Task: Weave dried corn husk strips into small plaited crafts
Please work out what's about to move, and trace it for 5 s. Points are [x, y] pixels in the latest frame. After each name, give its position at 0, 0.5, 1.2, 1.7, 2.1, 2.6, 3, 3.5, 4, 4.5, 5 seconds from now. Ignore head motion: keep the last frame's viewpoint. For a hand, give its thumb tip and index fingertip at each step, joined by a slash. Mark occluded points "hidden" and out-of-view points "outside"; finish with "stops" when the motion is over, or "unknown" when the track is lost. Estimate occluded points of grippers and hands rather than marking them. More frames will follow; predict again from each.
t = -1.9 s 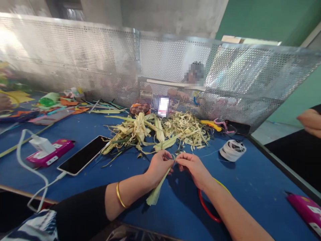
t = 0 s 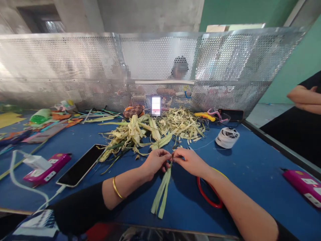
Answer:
bundle of pale green corn husk strips: [164, 189] [162, 194] [162, 194] [161, 198] [160, 198] [162, 194] [162, 193] [162, 191] [161, 191] [159, 186] [158, 182]
left hand: [173, 156]/[171, 159] [175, 163]/[175, 166] [177, 164]/[174, 168] [176, 167]/[178, 169] [178, 166]/[178, 170] [177, 162]/[177, 168] [177, 161]/[176, 164] [176, 162]/[174, 160] [175, 161]/[173, 160] [168, 158]/[172, 159] [170, 154]/[173, 156]
right hand: [174, 159]/[175, 163] [173, 154]/[176, 159] [173, 153]/[172, 153] [173, 153]/[173, 154] [172, 154]/[172, 154] [179, 159]/[177, 158] [178, 160]/[179, 164] [180, 157]/[177, 148] [173, 165]/[171, 156] [173, 162]/[173, 154] [172, 158]/[171, 155]

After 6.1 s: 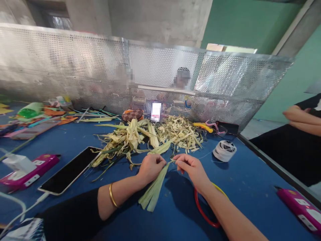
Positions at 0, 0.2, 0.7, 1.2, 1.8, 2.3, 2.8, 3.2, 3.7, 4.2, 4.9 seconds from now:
bundle of pale green corn husk strips: [156, 185] [156, 188] [159, 188] [158, 198] [163, 210] [163, 206] [162, 206] [163, 206] [163, 206] [163, 204] [163, 208]
left hand: [163, 163]/[165, 167] [165, 162]/[165, 167] [171, 156]/[168, 163] [174, 163]/[169, 169] [176, 174]/[172, 175] [175, 168]/[170, 170] [175, 164]/[170, 167] [175, 166]/[170, 168] [174, 166]/[170, 168] [174, 165]/[170, 168] [178, 169]/[172, 172]
right hand: [176, 162]/[178, 168] [176, 159]/[175, 165] [174, 159]/[175, 165] [173, 163]/[174, 168] [175, 162]/[175, 167] [173, 172]/[170, 168] [175, 164]/[174, 168] [173, 169]/[174, 172] [172, 168]/[173, 170] [174, 166]/[175, 169] [172, 164]/[172, 164]

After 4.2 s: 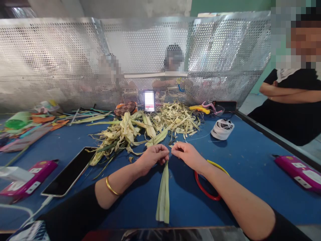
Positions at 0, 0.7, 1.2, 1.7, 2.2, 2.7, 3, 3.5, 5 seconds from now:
left hand: [171, 152]/[167, 154] [175, 155]/[170, 158] [175, 156]/[171, 158] [175, 156]/[171, 158] [171, 152]/[170, 150] [171, 153]/[171, 145] [172, 158]/[174, 145] [174, 155]/[170, 156] [175, 157]/[172, 161]
right hand: [172, 152]/[173, 155] [169, 151]/[169, 150] [169, 149]/[169, 146] [169, 148]/[171, 151] [172, 146]/[174, 149] [170, 149]/[173, 151] [169, 154]/[173, 155] [169, 151]/[174, 152] [168, 148]/[169, 150]

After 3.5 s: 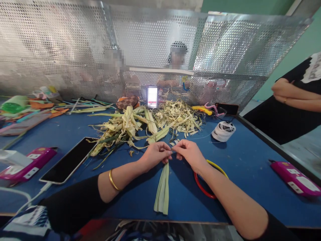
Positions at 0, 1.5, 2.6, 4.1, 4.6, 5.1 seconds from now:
bundle of pale green corn husk strips: [164, 185] [163, 188] [163, 182] [163, 181] [165, 182] [165, 178]
right hand: [170, 148]/[175, 150] [170, 145]/[171, 147] [171, 149]/[171, 154] [169, 152]/[167, 151] [169, 151]/[170, 153] [170, 150]/[171, 152]

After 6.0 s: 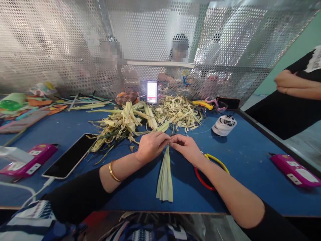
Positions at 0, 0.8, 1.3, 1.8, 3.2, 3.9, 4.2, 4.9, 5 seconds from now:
bundle of pale green corn husk strips: [166, 171] [167, 172] [166, 165] [165, 164] [167, 151] [158, 144] [155, 141] [155, 127] [155, 127]
scissors with red and yellow handles: [203, 165] [203, 165] [203, 165] [203, 165] [203, 165] [203, 165] [199, 159] [206, 159] [202, 155]
thin white tying thread: [199, 133] [199, 133] [199, 133] [198, 133] [205, 130] [194, 128] stops
left hand: [168, 140]/[168, 142] [170, 141]/[171, 142] [164, 138]/[163, 140] [167, 136]/[163, 138] [185, 141]/[179, 141] [176, 124]/[173, 131] [175, 122]/[167, 127] [169, 114]/[165, 119] [168, 114]/[166, 119]
right hand: [170, 144]/[170, 145] [172, 142]/[171, 143] [177, 137]/[178, 139] [174, 138]/[174, 140] [182, 130]/[180, 131] [175, 137]/[170, 137] [188, 149]/[183, 141] [201, 167]/[198, 151] [199, 162]/[192, 148]

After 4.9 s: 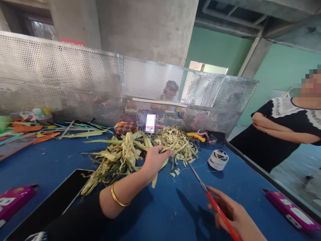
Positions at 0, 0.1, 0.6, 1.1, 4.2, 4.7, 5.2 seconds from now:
bundle of pale green corn husk strips: [161, 163] [161, 164] [160, 161] [160, 162] [168, 172] [177, 172] [176, 160]
scissors with red and yellow handles: [211, 199] [208, 196] [197, 195] [192, 191] [201, 198] stops
left hand: [175, 151]/[170, 155] [174, 151]/[170, 155] [170, 150]/[170, 151] [168, 150]/[168, 153] [171, 148]/[177, 148] [170, 144]/[173, 144] [172, 154]/[174, 150]
right hand: [209, 211]/[202, 189] [210, 206]/[198, 188] [212, 184]/[182, 190] [203, 177]/[177, 185] [180, 160]/[179, 160] [169, 157]/[176, 166] [175, 154]/[173, 157]

